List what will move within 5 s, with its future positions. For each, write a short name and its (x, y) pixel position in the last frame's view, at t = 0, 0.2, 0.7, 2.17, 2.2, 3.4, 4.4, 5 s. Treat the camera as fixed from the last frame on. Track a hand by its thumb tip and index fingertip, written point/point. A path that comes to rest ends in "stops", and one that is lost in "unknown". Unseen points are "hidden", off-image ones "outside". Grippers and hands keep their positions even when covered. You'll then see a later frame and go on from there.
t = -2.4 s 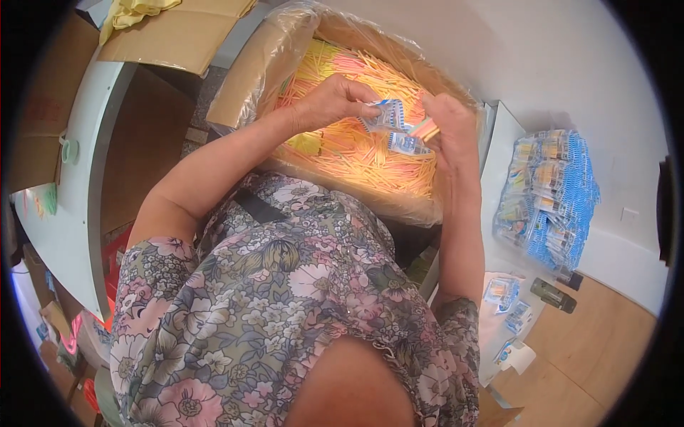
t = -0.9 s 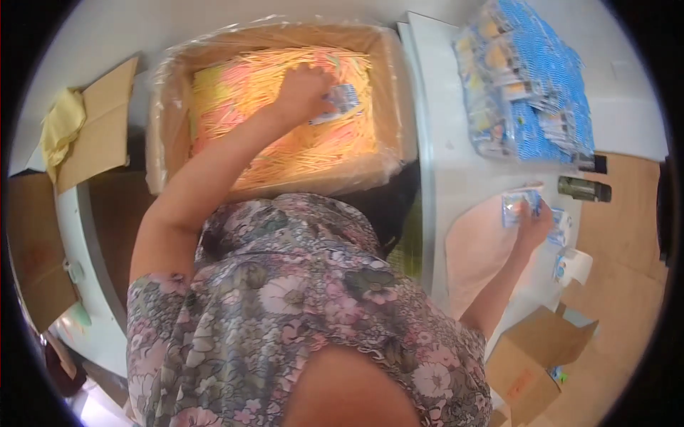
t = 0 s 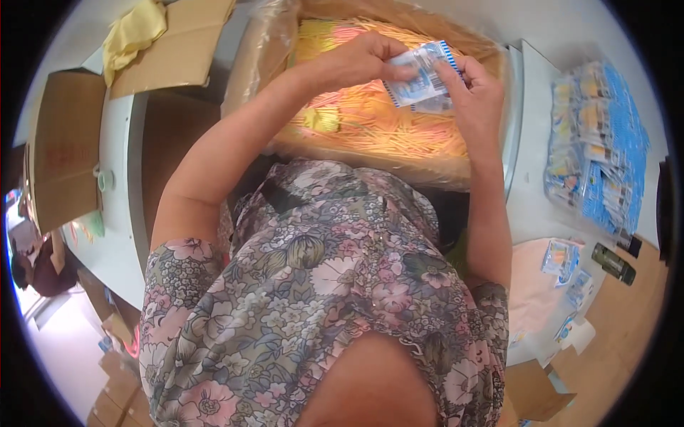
blue and clear plastic packet: (419, 74) (347, 35) (327, 21) (396, 124) (395, 123) (394, 86) (417, 94) (549, 254)
bunch of yellow sticks: hidden hidden hidden (390, 76) (390, 76) (441, 102) (419, 97) (537, 248)
left hand: (413, 79)/(418, 77) (343, 47)/(347, 47) (322, 33)/(325, 34) (378, 114)/(383, 106) (377, 114)/(385, 105) (378, 90)/(383, 86) (399, 87)/(390, 92) (357, 78)/(363, 76)
right hand: (438, 65)/(439, 62) (359, 96)/(362, 94) (333, 123)/(338, 119) (366, 77)/(384, 69) (361, 77)/(381, 69) (431, 66)/(438, 78) (401, 92)/(412, 61) (548, 249)/(560, 246)

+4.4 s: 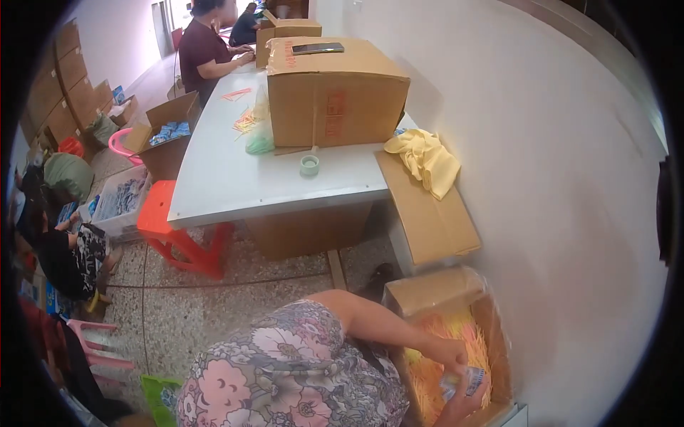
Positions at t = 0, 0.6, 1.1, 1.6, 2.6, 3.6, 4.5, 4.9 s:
blue and clear plastic packet: (464, 381) outside outside stops
blue and clear plastic packet: (462, 384) (462, 384) (462, 389) (465, 385) (483, 304) (483, 310) (483, 303) (482, 300)
bunch of yellow sticks: (463, 383) outside hidden hidden hidden hidden hidden hidden
bunch of yellow sticks: hidden hidden hidden hidden hidden hidden (423, 329) (413, 339)
left hand: (460, 371)/(452, 368) (454, 349)/(455, 350) (456, 382)/(465, 375) (460, 380)/(468, 373) (472, 305)/(476, 305) (471, 310)/(472, 311) (472, 303)/(476, 304) (472, 300)/(477, 300)
right hand: (464, 375)/(480, 366) outside unknown

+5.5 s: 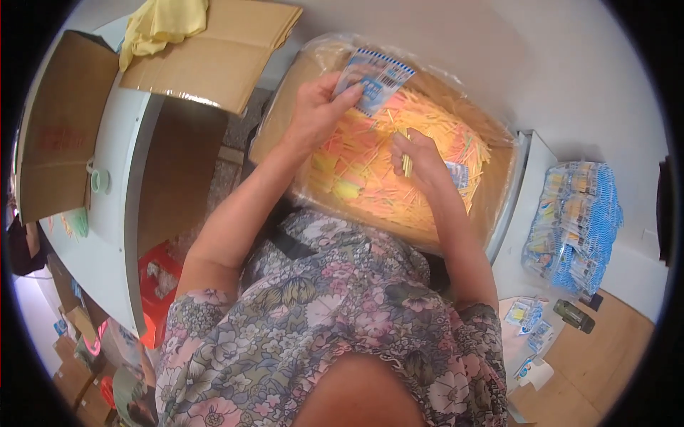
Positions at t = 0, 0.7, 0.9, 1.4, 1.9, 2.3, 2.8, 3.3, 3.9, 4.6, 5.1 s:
blue and clear plastic packet: (373, 81) (404, 97) (415, 125) (424, 159) (423, 130) (425, 161) (437, 175) (414, 134) (439, 155) (443, 158) (490, 268)
bunch of yellow sticks: (406, 155) hidden hidden hidden hidden (418, 121) (429, 160) (437, 197) (473, 178) (436, 160) (484, 272)
left hand: (360, 89)/(368, 81) (383, 105)/(387, 94) (406, 125)/(402, 117) (415, 162)/(408, 162) (417, 136)/(415, 139) (411, 151)/(407, 146) (409, 162)/(410, 162) (407, 124)/(412, 130) (426, 150)/(428, 147) (429, 147)/(431, 153) (405, 141)/(411, 135)
right hand: (392, 137)/(393, 145) (412, 73)/(404, 74) (439, 78)/(426, 87) (397, 130)/(400, 114) (395, 139)/(389, 118) (431, 115)/(421, 95) (448, 133)/(454, 143) (451, 186)/(450, 181) (484, 147)/(484, 163) (475, 136)/(470, 139) (500, 268)/(514, 255)

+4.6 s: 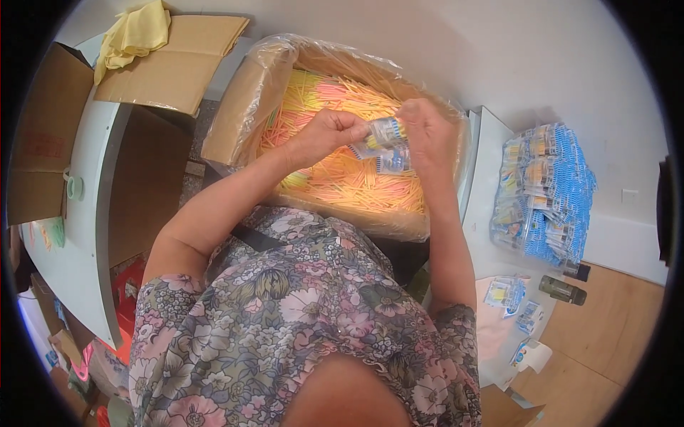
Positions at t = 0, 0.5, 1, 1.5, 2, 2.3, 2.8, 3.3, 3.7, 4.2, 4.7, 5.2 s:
blue and clear plastic packet: (381, 137) (450, 244) (505, 291) stops
blue and clear plastic packet: (393, 161) (393, 161) (402, 162) (403, 153) (417, 154) (361, 112) (297, 66) (302, 66) (297, 79) (351, 174) (374, 151) (373, 148)
bunch of yellow sticks: (374, 140) (443, 248) hidden hidden hidden hidden hidden hidden hidden hidden hidden hidden
bunch of yellow and orange sticks: hidden hidden hidden hidden hidden hidden hidden hidden (296, 147) (363, 135) hidden hidden
left hand: (367, 129)/(371, 136) (344, 127)/(351, 123) (390, 155)/(394, 141) (395, 147)/(399, 136) (412, 148)/(416, 144) (357, 107)/(358, 106) (289, 72)/(291, 79) (298, 74)/(303, 74) (295, 85)/(301, 86) (347, 163)/(345, 158) (367, 147)/(370, 148) (372, 142)/(374, 149)
right hand: (405, 108)/(404, 114) (461, 242)/(474, 227) (505, 291)/(521, 294) (516, 294)/(526, 293) (433, 159)/(440, 154) (377, 107)/(378, 103) (295, 145)/(298, 145) (276, 151)/(280, 150) (312, 158)/(318, 156) (365, 151)/(370, 150) (394, 166)/(400, 171) (385, 160)/(385, 155)

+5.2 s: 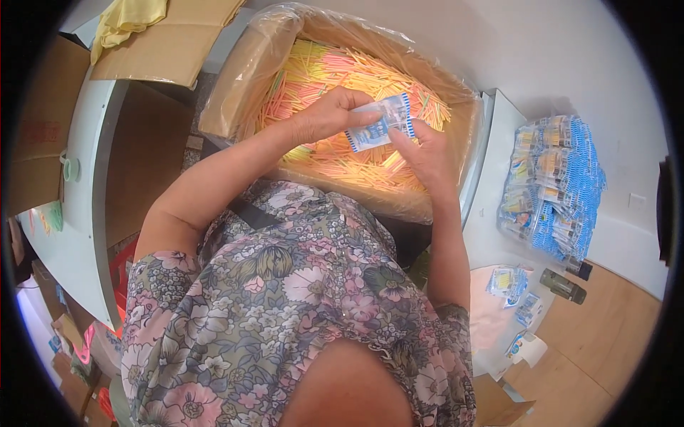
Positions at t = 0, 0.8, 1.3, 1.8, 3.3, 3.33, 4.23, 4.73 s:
blue and clear plastic packet: (379, 123) (390, 128) (385, 128) (395, 122) (507, 283) stops
blue and clear plastic packet: (409, 131) (409, 131) (409, 131) (409, 131) (425, 127) (426, 130) (277, 22) (299, 30)
bunch of yellow and orange sticks: hidden (423, 130) (420, 118) (386, 121) hidden hidden hidden hidden
left hand: (379, 116)/(380, 123) (374, 127)/(381, 121) (374, 128)/(379, 123) (382, 120)/(384, 124) (410, 128)/(414, 118) (413, 131)/(418, 122) (272, 27)/(281, 23) (286, 33)/(293, 32)
right hand: (392, 136)/(392, 130) (426, 95)/(432, 112) (425, 85)/(428, 105) (420, 104)/(425, 104) (485, 215)/(503, 205) (467, 191)/(489, 178) (341, 68)/(340, 65) (338, 61)/(338, 60)

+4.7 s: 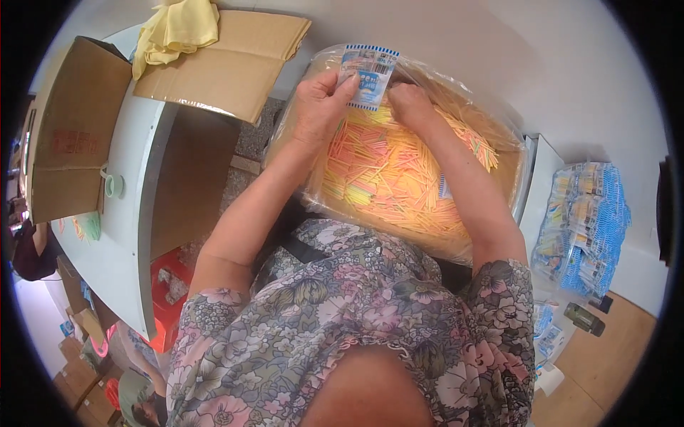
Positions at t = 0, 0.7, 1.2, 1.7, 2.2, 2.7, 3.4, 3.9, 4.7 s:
blue and clear plastic packet: (367, 77) (432, 148) (439, 186) (438, 185) (431, 201) (402, 182) (435, 174) (431, 157) (441, 162)
bunch of pink sticks: hidden (441, 112) (443, 146) (457, 147) (472, 138) (482, 142) (472, 151) (455, 194) (469, 167)
left hand: (354, 79)/(360, 77) (422, 148)/(425, 144) (432, 180)/(430, 178) (434, 176)/(433, 171) (426, 194)/(426, 194) (403, 172)/(401, 168) (430, 165)/(434, 163) (430, 151)/(431, 154) (430, 158)/(436, 154)
right hand: (395, 102)/(395, 101) (426, 120)/(425, 124) (433, 155)/(435, 138) (451, 138)/(446, 138) (456, 123)/(461, 138) (470, 130)/(472, 145) (472, 140)/(474, 148) (450, 173)/(453, 182) (473, 139)/(478, 156)

